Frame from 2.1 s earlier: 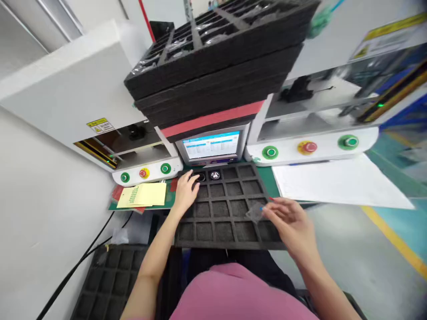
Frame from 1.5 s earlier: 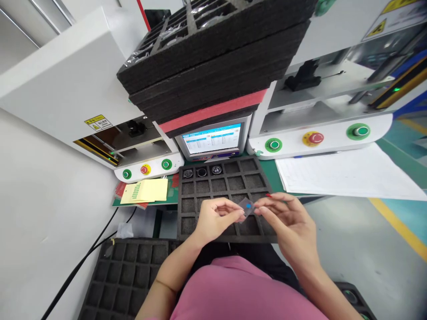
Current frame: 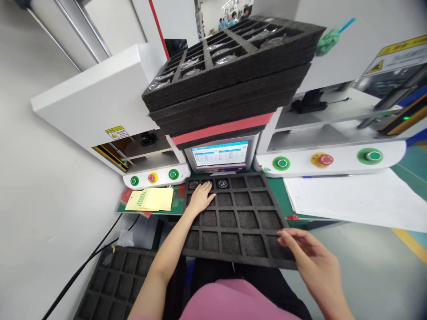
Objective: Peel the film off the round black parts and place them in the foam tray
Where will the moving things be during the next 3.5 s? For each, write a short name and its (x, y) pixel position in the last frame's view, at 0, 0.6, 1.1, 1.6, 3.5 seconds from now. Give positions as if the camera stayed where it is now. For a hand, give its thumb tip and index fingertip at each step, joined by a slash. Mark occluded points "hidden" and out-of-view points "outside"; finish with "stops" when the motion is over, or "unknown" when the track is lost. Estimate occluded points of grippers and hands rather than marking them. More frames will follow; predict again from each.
empty black foam tray: (117, 286) (117, 286) (117, 286) (117, 286) outside
left hand: (215, 194)/(214, 186) (212, 198)/(213, 188) (204, 200)/(207, 195) (197, 212)/(201, 210) outside
right hand: (279, 232)/(282, 235) (273, 231)/(277, 234) (289, 224)/(286, 229) (305, 214)/(303, 217) (241, 265)/(248, 257)

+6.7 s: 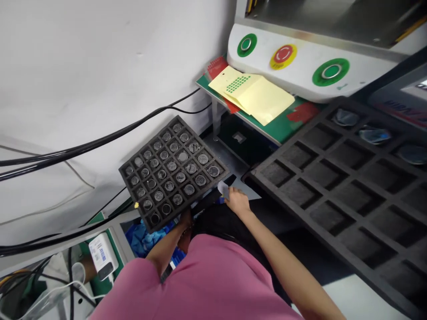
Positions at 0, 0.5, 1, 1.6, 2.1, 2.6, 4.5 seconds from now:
white paper slip: (223, 189) (219, 186) (250, 211) (370, 263) outside hidden hidden
right hand: (224, 197)/(227, 192) (219, 196)/(222, 190) (244, 211)/(249, 215) (327, 278)/(349, 275) outside unknown

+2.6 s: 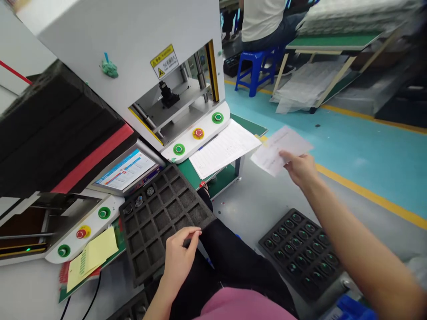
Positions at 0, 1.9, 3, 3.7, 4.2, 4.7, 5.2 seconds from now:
left hand: (197, 231)/(202, 232) (257, 220)/(259, 184) outside outside outside/(140, 318) outside outside
right hand: (284, 149)/(274, 151) (233, 247)/(230, 240) (216, 281)/(211, 280) outside outside (155, 311)/outside (148, 307)/(144, 316)

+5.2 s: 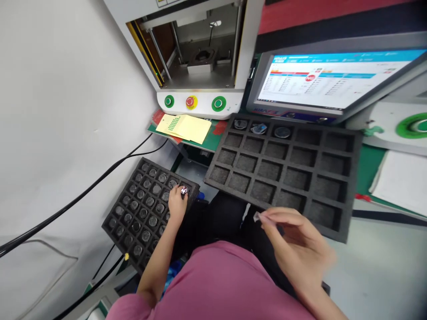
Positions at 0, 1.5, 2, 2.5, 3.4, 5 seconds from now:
clear protective film: (259, 217) (283, 219) (286, 222) (292, 225) (289, 223) (295, 229)
left hand: (188, 192)/(188, 190) (299, 221)/(269, 225) (300, 226)/(273, 233) (303, 231)/(280, 238) (296, 233)/(286, 242) (303, 225)/(318, 231)
right hand: (263, 218)/(268, 226) (300, 250)/(308, 250) (298, 249)/(296, 249) (308, 245)/(316, 252) (303, 238)/(310, 240) unknown

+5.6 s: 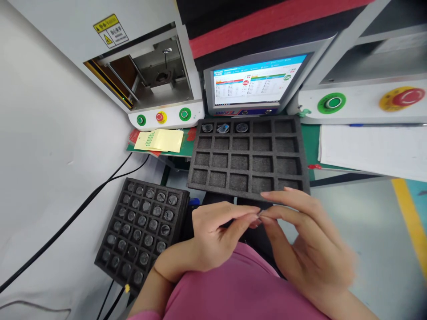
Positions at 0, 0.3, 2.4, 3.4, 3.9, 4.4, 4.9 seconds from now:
clear protective film: (259, 216) (267, 217) (296, 159) stops
round black part: (161, 196) (161, 196) (162, 194) (198, 192) (159, 205) stops
clear film with white dot: (161, 196) (161, 196) (163, 194) (263, 207) (225, 221) (221, 225) (230, 220)
left hand: (253, 214)/(265, 215) (254, 214)/(266, 213) (169, 192)/(171, 193) (192, 190)/(200, 189) (168, 204)/(164, 200) (233, 218)/(232, 221) (239, 229)/(243, 232)
right hand: (266, 215)/(259, 219) (277, 210)/(270, 220) unknown

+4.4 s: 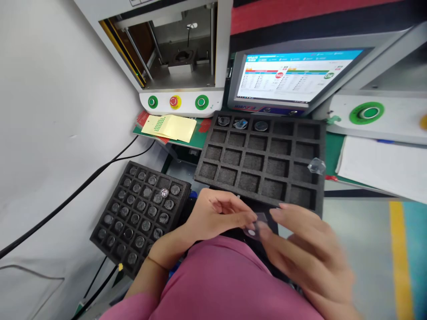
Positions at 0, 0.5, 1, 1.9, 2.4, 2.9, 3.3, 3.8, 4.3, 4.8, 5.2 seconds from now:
clear film with white dot: (255, 226) (270, 224) (279, 239) (279, 252) (276, 253) (276, 254) (275, 243) (276, 234) (285, 234) (282, 230) (275, 233)
left hand: (263, 219)/(254, 221) (272, 233)/(275, 236) (288, 246)/(292, 236) (288, 266)/(274, 250) (283, 269)/(276, 251) (283, 268)/(272, 254) (293, 266)/(276, 244) (281, 232)/(272, 224) (287, 240)/(289, 235) (280, 231)/(283, 230) (271, 222)/(271, 225)
right hand: (265, 227)/(266, 237) (272, 225)/(277, 231) (274, 233)/(284, 242) (271, 247)/(277, 249) (268, 247)/(275, 250) (268, 249)/(274, 253) (276, 241)/(285, 248) (280, 241)/(287, 243) (284, 239)/(287, 238) (290, 235)/(284, 238) (281, 232)/(283, 236)

